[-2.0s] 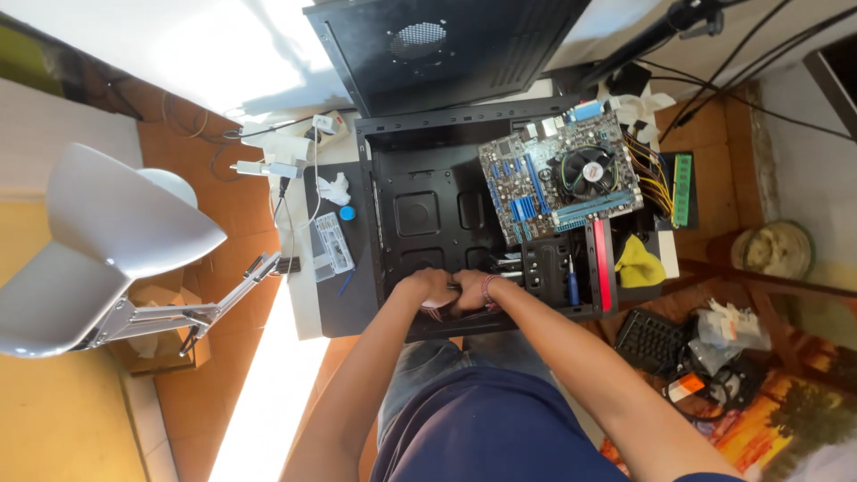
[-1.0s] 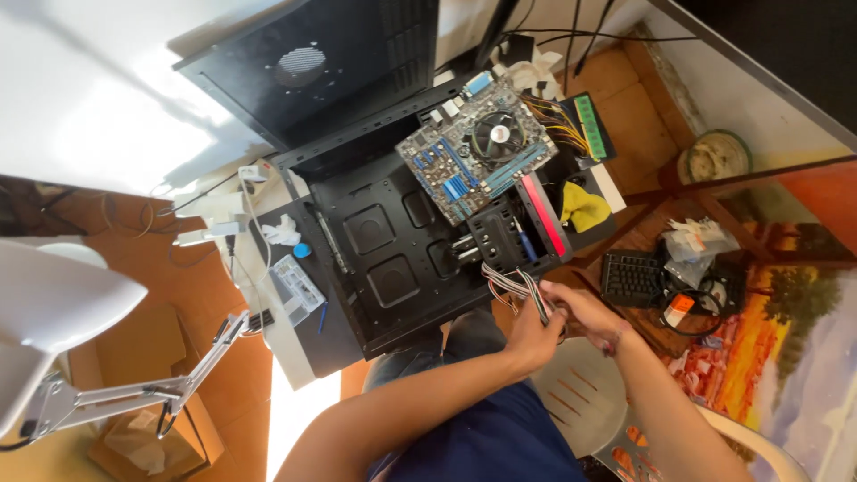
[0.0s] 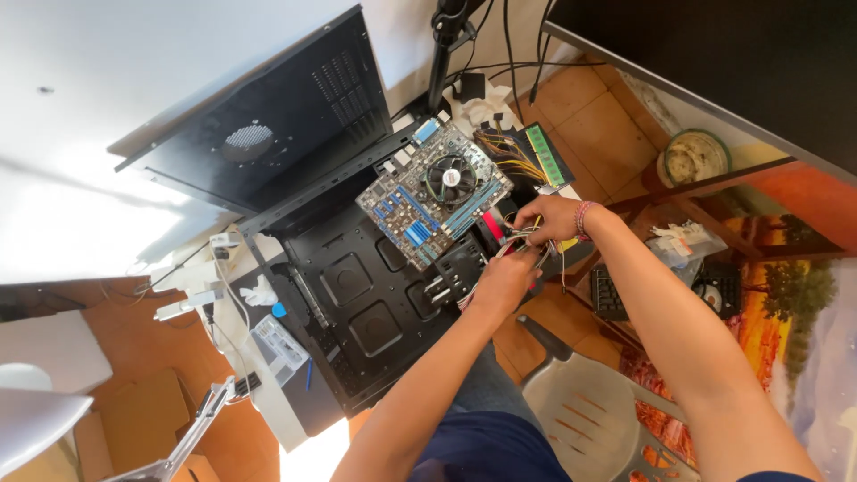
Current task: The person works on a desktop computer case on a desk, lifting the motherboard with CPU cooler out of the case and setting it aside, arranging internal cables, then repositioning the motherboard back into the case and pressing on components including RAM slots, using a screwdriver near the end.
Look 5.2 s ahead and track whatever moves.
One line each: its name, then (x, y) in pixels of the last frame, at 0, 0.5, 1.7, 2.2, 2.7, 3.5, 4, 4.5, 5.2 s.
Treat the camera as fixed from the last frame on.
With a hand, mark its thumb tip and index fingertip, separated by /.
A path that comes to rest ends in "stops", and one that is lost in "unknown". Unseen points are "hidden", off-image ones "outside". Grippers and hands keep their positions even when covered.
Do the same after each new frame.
bundle of thin multicolored case wires: (516, 249) (527, 259) (480, 281) (512, 289) (528, 287) (526, 319) (529, 323) (529, 326) (539, 308)
yellow cloth: (566, 241) (556, 223) (566, 224) stops
left hand: (537, 273)/(534, 256) (549, 269)/(551, 253) (512, 290)/(502, 261) (508, 299)/(496, 265) (516, 298)/(513, 270) (500, 320)/(521, 306) (500, 329)/(516, 319) (493, 328)/(514, 320) (504, 308)/(500, 300)
right hand: (531, 245)/(522, 234) (569, 234)/(568, 213) (521, 288)/(481, 254) (538, 279)/(511, 245) (548, 283)/(537, 237) (528, 320)/(528, 302) (511, 332)/(523, 312) (518, 338)/(527, 309) (531, 266)/(537, 258)

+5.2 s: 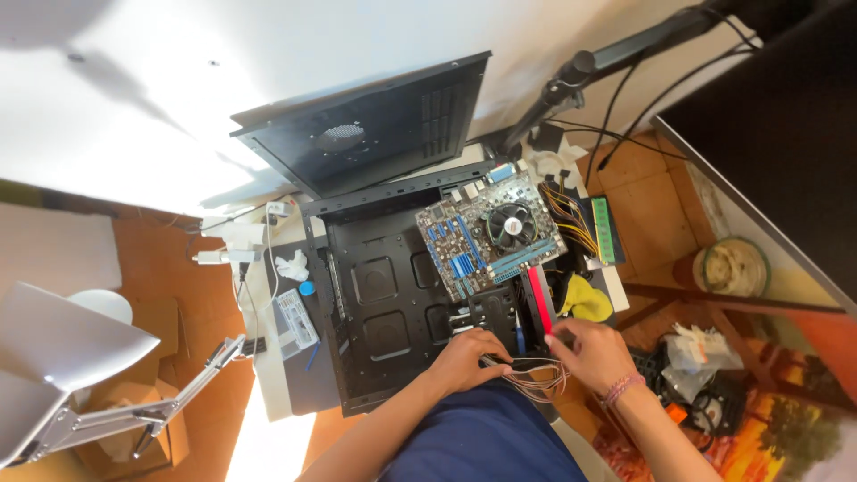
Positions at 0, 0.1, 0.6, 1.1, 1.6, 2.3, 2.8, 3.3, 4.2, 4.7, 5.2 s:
motherboard with CPU cooler: (490, 229) (490, 229) (491, 230) (487, 233) (408, 273) (388, 294) (380, 292) stops
bundle of thin multicolored case wires: (536, 378) (542, 369) (517, 366) stops
left hand: (509, 372)/(507, 362) (506, 356)/(505, 346) (425, 241)/(414, 231) (421, 243)/(408, 231) (369, 317)/(356, 312) (375, 335)/(368, 341) (381, 329)/(371, 332) (380, 332)/(370, 341) (338, 308)/(330, 307) (311, 278)/(328, 270) (315, 279)/(325, 268)
right hand: (548, 341)/(555, 334) (547, 308)/(552, 298) (520, 191)/(540, 175) (502, 204)/(533, 184) (395, 244)/(410, 205) (363, 267)/(362, 234) (352, 266)/(347, 237) (354, 272)/(349, 243) stops

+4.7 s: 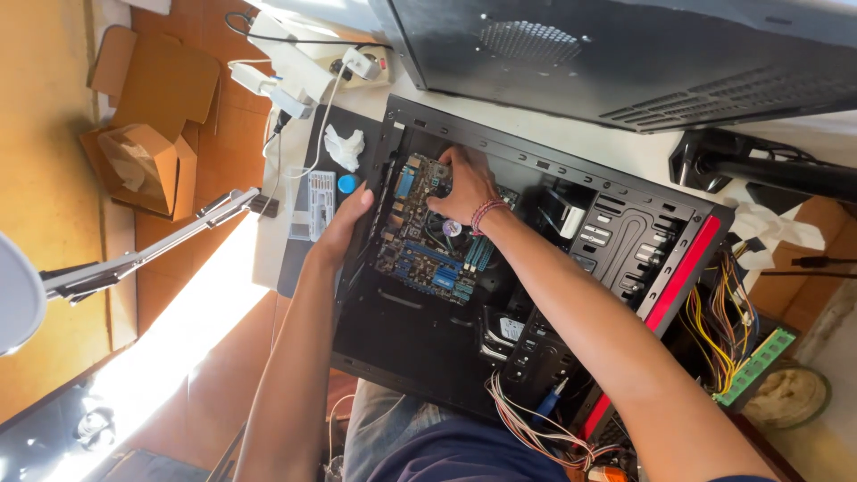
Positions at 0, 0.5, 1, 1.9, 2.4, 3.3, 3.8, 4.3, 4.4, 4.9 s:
right hand: (429, 202)/(444, 165) (428, 203)/(443, 164) (428, 204)/(443, 166) (425, 204)/(436, 170) (424, 185)/(433, 168) (457, 250)/(504, 227) (459, 249)/(504, 226) stops

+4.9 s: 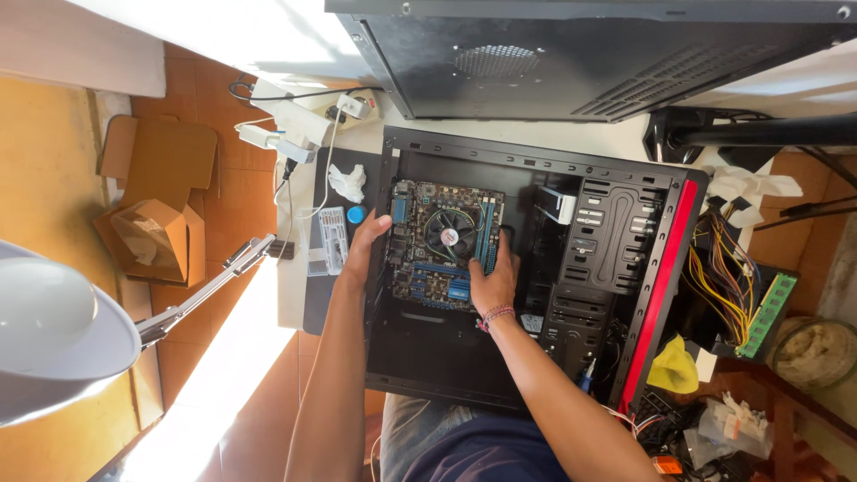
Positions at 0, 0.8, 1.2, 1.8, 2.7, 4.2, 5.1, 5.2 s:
left hand: (384, 218)/(396, 200) (383, 217)/(397, 212) (385, 216)/(396, 205) (383, 214)/(395, 203) (384, 213)/(398, 210) (367, 206)/(391, 207) (373, 280)/(372, 277) (418, 305)/(411, 297)

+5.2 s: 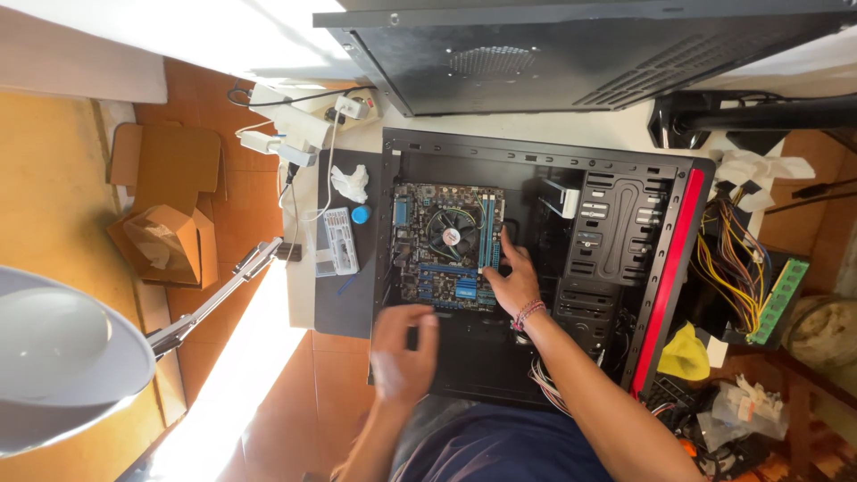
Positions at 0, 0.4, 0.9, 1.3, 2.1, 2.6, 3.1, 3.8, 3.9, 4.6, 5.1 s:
left hand: (421, 309)/(414, 301) (408, 261)/(407, 267) (406, 258)/(413, 266) (405, 260)/(413, 265) (425, 278)/(426, 275) (369, 197)/(378, 189) (381, 203)/(409, 203) (382, 203)/(409, 200) (382, 203)/(409, 202) (378, 207)/(406, 209) (378, 220)/(408, 233)
right hand: (484, 272)/(505, 226) (485, 272)/(504, 227) (489, 274)/(505, 230) (489, 275)/(505, 231) (486, 271)/(503, 231) (494, 252)/(501, 230) (497, 236)/(508, 217) (492, 241)/(503, 210) (492, 242)/(503, 211) (495, 237)/(499, 209) (490, 243)/(504, 225)

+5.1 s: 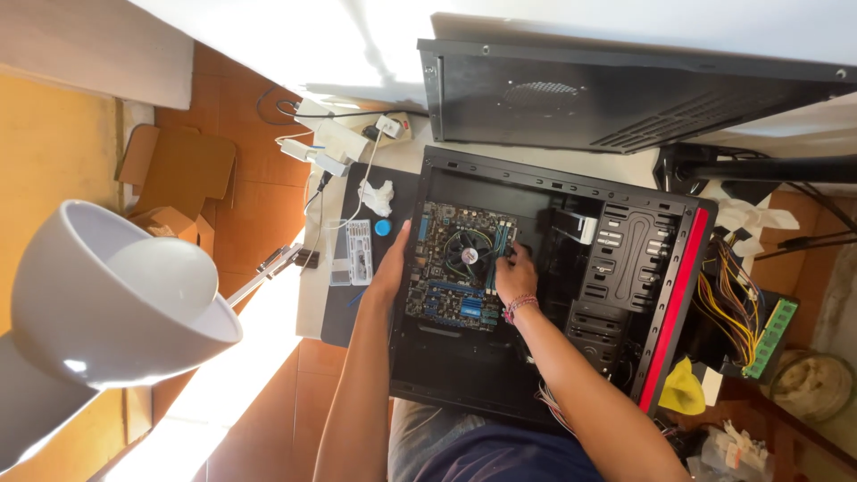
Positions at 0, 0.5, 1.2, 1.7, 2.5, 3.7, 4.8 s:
motherboard with CPU cooler: (461, 266) (459, 267) (462, 262) (458, 263) (446, 269) (469, 286) (471, 257)
left hand: (404, 224)/(429, 240) (399, 232)/(408, 235) (401, 248)/(420, 253) (400, 248)/(423, 252) (391, 283)/(395, 264) (388, 312)/(384, 269) (396, 304)/(394, 261)
right hand: (503, 258)/(517, 242) (506, 266)/(516, 249) (501, 272)/(514, 258) (499, 273)/(510, 257) (517, 321)/(521, 300) (493, 278)/(513, 261) (491, 277)/(509, 260)

